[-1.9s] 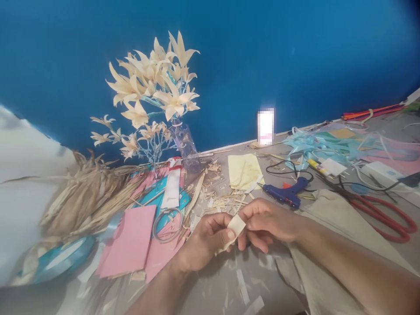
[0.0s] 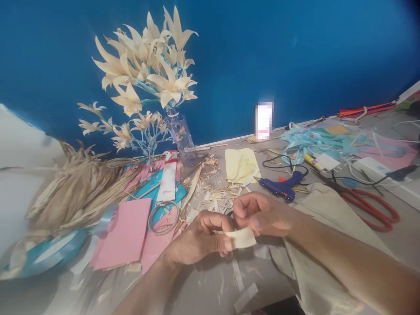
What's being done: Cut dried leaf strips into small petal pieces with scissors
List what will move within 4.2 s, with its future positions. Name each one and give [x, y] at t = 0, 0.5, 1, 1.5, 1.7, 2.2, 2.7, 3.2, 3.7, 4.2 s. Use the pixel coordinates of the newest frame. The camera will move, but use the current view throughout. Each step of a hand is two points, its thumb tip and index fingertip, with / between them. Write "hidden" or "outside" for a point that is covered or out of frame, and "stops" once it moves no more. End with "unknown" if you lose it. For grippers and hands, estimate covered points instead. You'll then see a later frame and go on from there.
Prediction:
small cream dried leaf strip: [241, 238] [229, 213] [233, 209] [232, 209] [233, 208] [226, 207] [227, 211] [233, 218] [238, 227] [236, 224]
left hand: [236, 241]/[226, 247] [229, 224]/[223, 234] [230, 217]/[224, 228] [228, 218]/[225, 227] [231, 217]/[228, 225] [225, 217]/[224, 225] [226, 219]/[224, 227] [232, 229]/[228, 237] [236, 237]/[231, 242] [232, 232]/[228, 241]
right hand: [255, 221]/[244, 215] [257, 198]/[242, 198] [241, 214]/[233, 199] [254, 211]/[238, 198] [236, 220]/[234, 206] [251, 200]/[242, 193] [252, 203]/[237, 197] [259, 203]/[237, 201] [254, 202]/[243, 204] [251, 194]/[240, 198]

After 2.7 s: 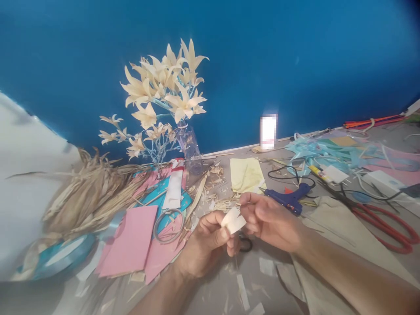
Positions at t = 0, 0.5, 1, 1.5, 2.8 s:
small cream dried leaf strip: [233, 221] [238, 228] [243, 238] [242, 235] [217, 202]
left hand: [232, 229]/[229, 237] [238, 240]/[234, 248] [242, 248]/[236, 254] [238, 243]/[233, 252] [221, 210]/[220, 216]
right hand: [258, 214]/[242, 207] [265, 215]/[243, 211] [259, 212]/[248, 214] [257, 205]/[245, 208] [241, 219]/[242, 208]

